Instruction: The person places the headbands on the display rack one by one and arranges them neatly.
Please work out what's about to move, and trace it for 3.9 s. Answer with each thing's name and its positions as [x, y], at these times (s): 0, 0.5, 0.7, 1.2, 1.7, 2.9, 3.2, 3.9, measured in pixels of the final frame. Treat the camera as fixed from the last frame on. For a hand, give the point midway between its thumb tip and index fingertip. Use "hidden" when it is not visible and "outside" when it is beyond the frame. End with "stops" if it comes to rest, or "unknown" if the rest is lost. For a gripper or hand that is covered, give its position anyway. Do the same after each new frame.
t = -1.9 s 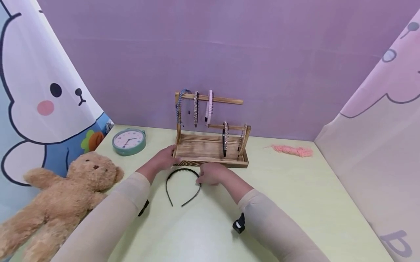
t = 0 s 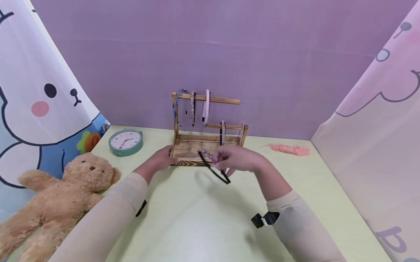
purple beaded headband with black lining: [215, 164] [225, 112] [236, 93] [248, 85] [221, 95] [213, 106] stops
right hand: [214, 165] [234, 124] [243, 108] [247, 99] [222, 109] [214, 119] [216, 119] [218, 119]

